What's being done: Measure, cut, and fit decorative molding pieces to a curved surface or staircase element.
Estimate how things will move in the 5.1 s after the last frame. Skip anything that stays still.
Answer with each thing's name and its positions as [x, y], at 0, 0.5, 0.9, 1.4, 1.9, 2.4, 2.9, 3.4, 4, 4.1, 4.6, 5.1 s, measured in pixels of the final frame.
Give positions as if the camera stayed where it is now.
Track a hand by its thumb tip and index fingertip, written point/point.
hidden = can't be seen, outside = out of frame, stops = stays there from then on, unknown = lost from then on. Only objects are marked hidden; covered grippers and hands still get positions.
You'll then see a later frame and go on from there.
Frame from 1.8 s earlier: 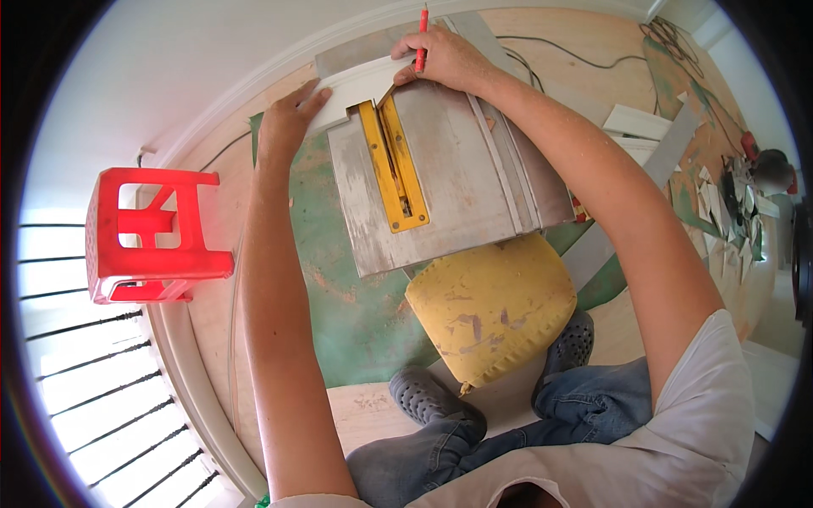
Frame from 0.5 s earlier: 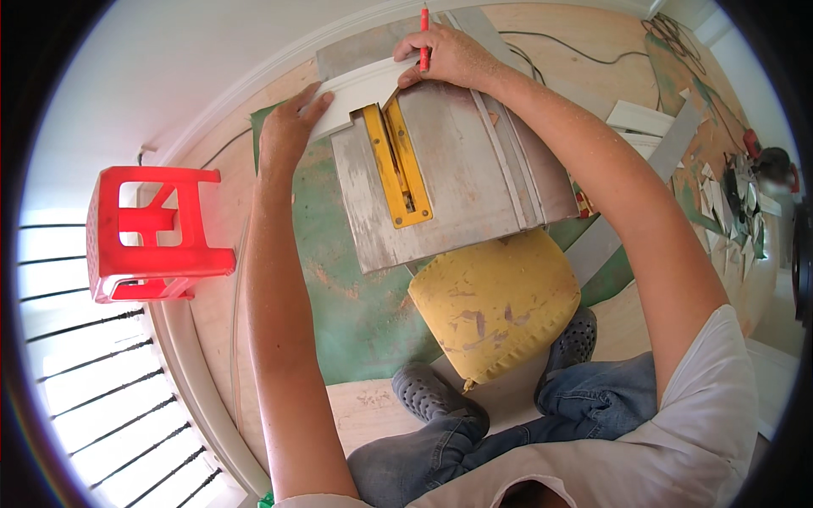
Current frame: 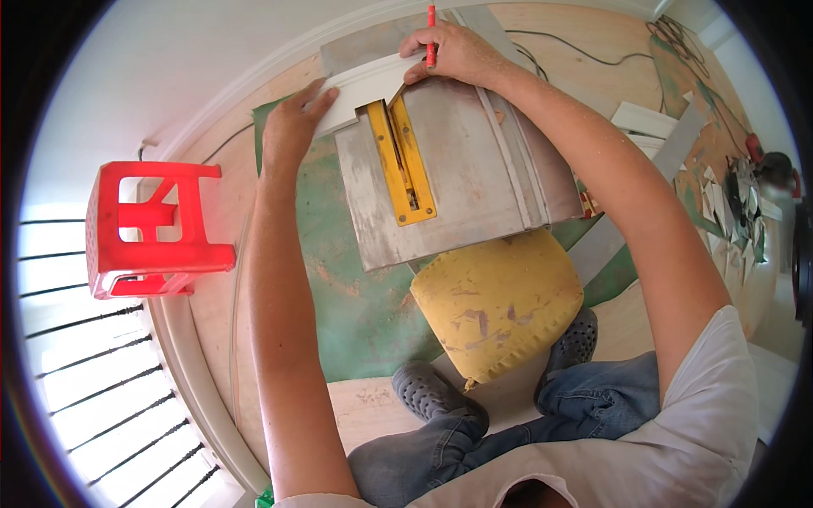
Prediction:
short notched white molding piece: [363, 85] [364, 85] [370, 85] [383, 81] [378, 82] [369, 85] [292, 55] [218, 184] outside hidden hidden hidden
red pencil: [431, 37] [430, 37] [436, 35] [450, 31] [444, 33] [435, 34] [446, 5] [505, 41] [692, 144] [753, 218] hidden hidden
left hand: [334, 90]/[316, 83] [335, 91]/[316, 84] [343, 89]/[322, 82] [358, 84]/[333, 79] [352, 86]/[330, 79] [341, 89]/[322, 81] [256, 88]/[244, 100] [209, 266]/[197, 258] outside unknown
right hand: [404, 83]/[409, 53] [403, 83]/[409, 53] [413, 77]/[413, 52] [426, 72]/[423, 52] [420, 75]/[419, 52] [414, 80]/[417, 57] [423, 15]/[445, 18] [498, 65]/[498, 68] [758, 277]/[752, 286] [738, 243]/[723, 257] unknown

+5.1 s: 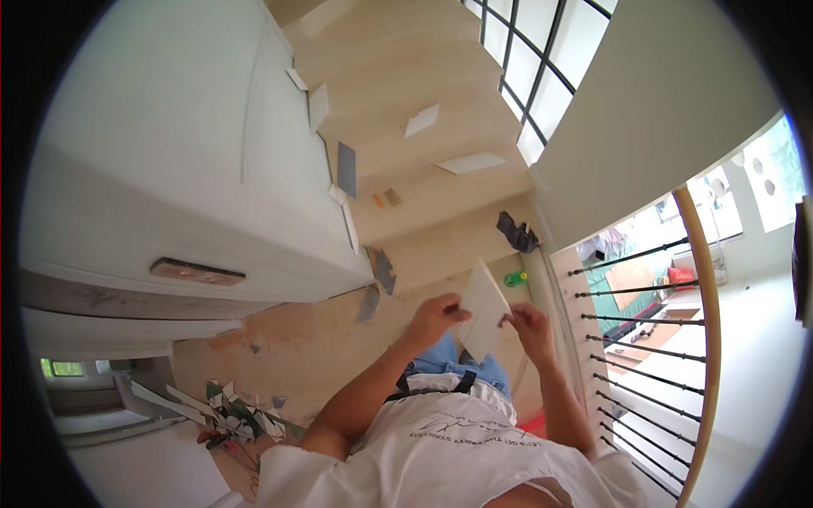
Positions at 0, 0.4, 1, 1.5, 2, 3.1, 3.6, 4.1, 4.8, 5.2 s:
short notched white molding piece: [481, 311] [414, 251] [336, 215] [333, 191] [338, 176] [308, 146] [308, 147] [306, 146] [312, 141] [311, 142]
left hand: [468, 321]/[457, 315] [404, 265]/[401, 261] [336, 225]/[330, 226] [335, 198]/[330, 198] [342, 179]/[335, 182] [313, 149]/[314, 152] [312, 151]/[313, 158] [311, 149]/[313, 159] [315, 145]/[318, 150] [314, 146]/[316, 149]
right hand: [503, 317]/[501, 309] [448, 259]/[451, 257] [530, 196]/[534, 196] [353, 140]/[352, 137] [334, 135]/[329, 133] [342, 126]/[332, 128] stops

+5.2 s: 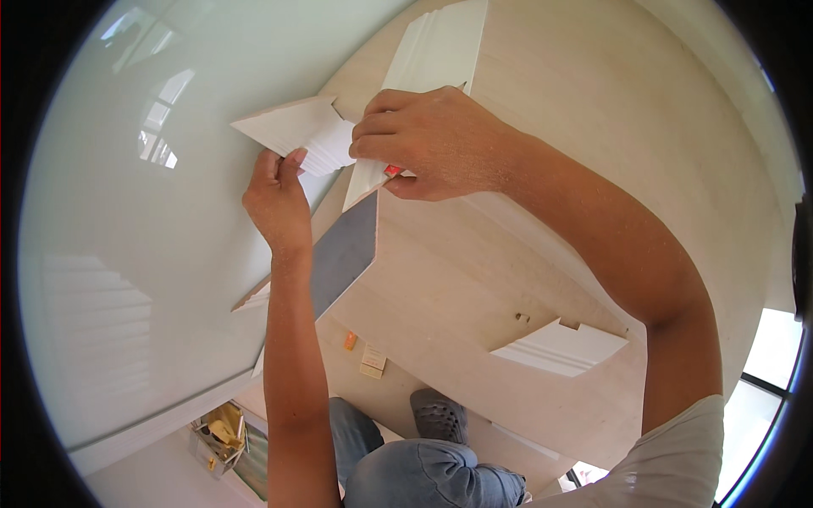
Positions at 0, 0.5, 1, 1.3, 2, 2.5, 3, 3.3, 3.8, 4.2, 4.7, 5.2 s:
short notched white molding piece: [301, 131] [300, 130] [304, 133] [303, 133] [293, 131] [291, 126] [321, 168] [358, 158] stops
red pencil: [395, 168] [396, 164] [401, 163] [398, 165] [379, 161] [401, 129] [410, 86] [376, 112] [368, 112] [372, 96] [374, 91] [384, 95]
long mitered white molding piece: [419, 86] [427, 83] [428, 83] [427, 83] [407, 79] [408, 78] [422, 62] [427, 48] [417, 54] stops
left hand: [293, 150]/[293, 162] [291, 150]/[289, 169] [300, 149]/[295, 164] [306, 149]/[296, 161] [305, 149]/[294, 142] [304, 143]/[293, 136] [323, 152]/[314, 140] [357, 154]/[345, 146] [352, 147]/[340, 140] [353, 147]/[344, 139] [350, 147]/[344, 133] [321, 132]/[323, 123]
right hand: [397, 169]/[370, 154] [395, 168]/[361, 151] [399, 167]/[364, 150] [394, 169]/[364, 153] [372, 182]/[358, 153] [378, 178]/[347, 155] [339, 138]/[322, 91] [371, 97]/[337, 81] [386, 98]/[332, 93] [388, 94]/[335, 92] [376, 98]/[321, 99] [369, 98]/[328, 96]

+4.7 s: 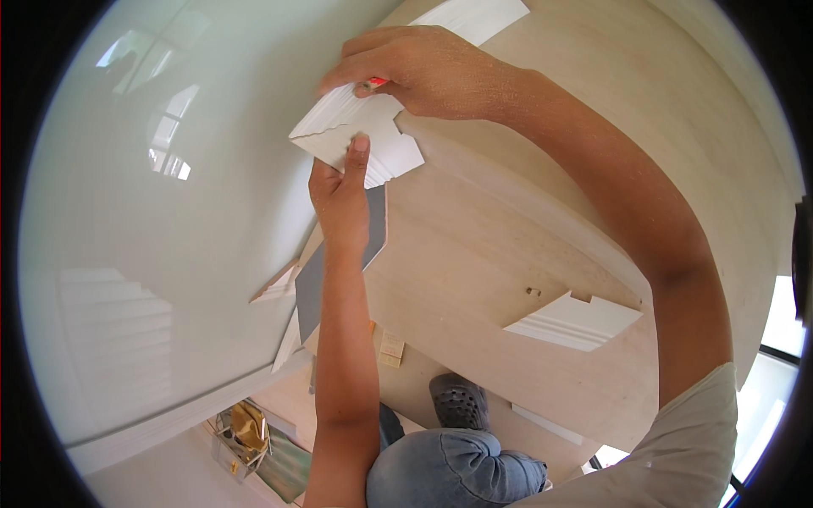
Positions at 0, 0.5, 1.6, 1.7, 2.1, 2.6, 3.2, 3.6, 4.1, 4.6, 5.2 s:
red pencil: [376, 83] [385, 85] [376, 79] [364, 78] [338, 68] [339, 66] [374, 74] [370, 72] [345, 72] [336, 67] [388, 6]
long mitered white molding piece: [406, 56] [404, 59] [398, 65] [384, 65] [371, 74] [367, 70] [355, 87] [358, 85] [362, 77] [371, 75] [379, 61]
left hand: [359, 133]/[354, 125] [333, 119]/[334, 115] [345, 116]/[323, 106] [342, 116]/[320, 107] [336, 114]/[309, 104] [330, 113]/[301, 103] [344, 114]/[329, 108] [332, 113]/[329, 104] [304, 117]/[304, 111] [306, 114]/[302, 112] [287, 118]/[284, 113]
right hand: [379, 89]/[331, 92] [373, 90]/[337, 89] [364, 88]/[328, 87] [358, 86]/[320, 90] [376, 87]/[335, 89] [353, 84]/[314, 85] [367, 86]/[332, 88] [359, 87]/[329, 87] [343, 85]/[307, 84] [353, 81]/[330, 70] [385, 11]/[382, 1]

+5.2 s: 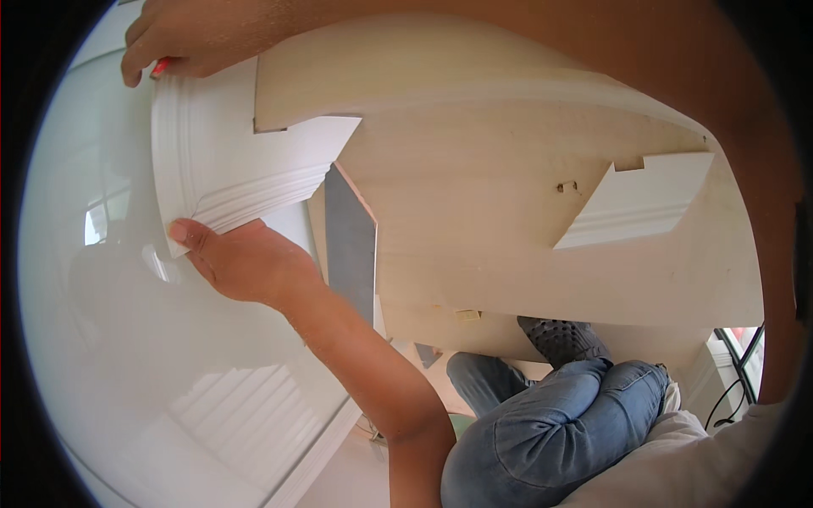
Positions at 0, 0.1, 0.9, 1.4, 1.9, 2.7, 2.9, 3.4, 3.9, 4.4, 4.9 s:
red pencil: [161, 66] hidden hidden hidden [176, 89] [200, 77] [195, 88] [216, 68] [216, 60] stops
long mitered white molding piece: [206, 102] hidden hidden hidden [208, 118] [208, 122] [201, 133] [213, 92] stops
left hand: [172, 231]/[189, 207] [177, 224]/[192, 204] [166, 238]/[173, 208] [173, 240]/[179, 209] [172, 234]/[187, 210] [187, 207]/[197, 186] [199, 207]/[206, 193] [217, 185]/[224, 174] [213, 184]/[222, 171] [209, 190]/[228, 176] [214, 182]/[234, 172]

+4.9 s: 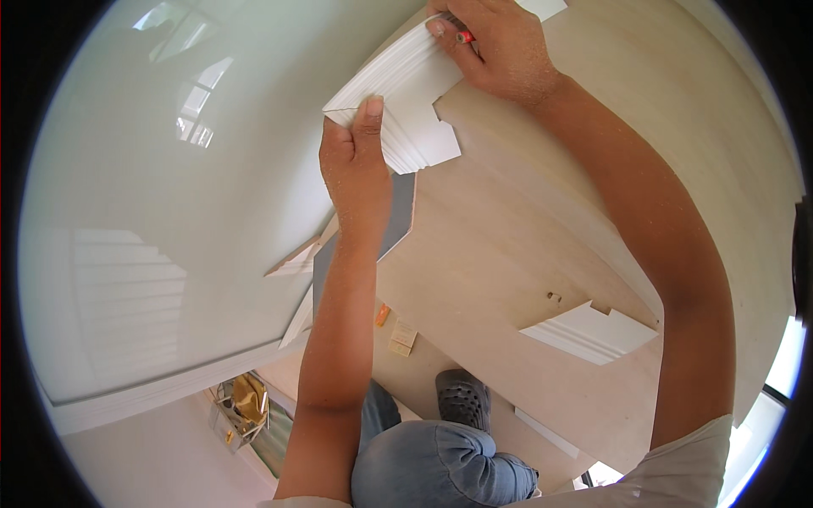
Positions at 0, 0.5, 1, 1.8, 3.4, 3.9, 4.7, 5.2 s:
short notched white molding piece: [406, 135] [406, 133] [401, 134] [407, 137] [323, 471] [221, 460] [115, 351] [144, 301]
red pencil: [466, 37] [464, 38] [460, 35] [455, 33] hidden [173, 445] [107, 334] [114, 254]
long mitered white molding piece: [441, 48] [440, 51] [427, 53] [416, 60] hidden hidden hidden hidden
left hand: [369, 97]/[373, 104] [367, 96]/[368, 105] [367, 94]/[367, 107] [362, 92]/[363, 90] [331, 496]/[329, 489] [240, 501]/[232, 480] [124, 367]/[121, 364] [146, 307]/[144, 312]
right hand: [441, 24]/[446, 13] [442, 25]/[447, 16] [441, 24]/[447, 12] [437, 23]/[442, 11] [473, 347]/[477, 349] [172, 450]/[179, 443] [106, 338]/[110, 330] [113, 256]/[117, 254]

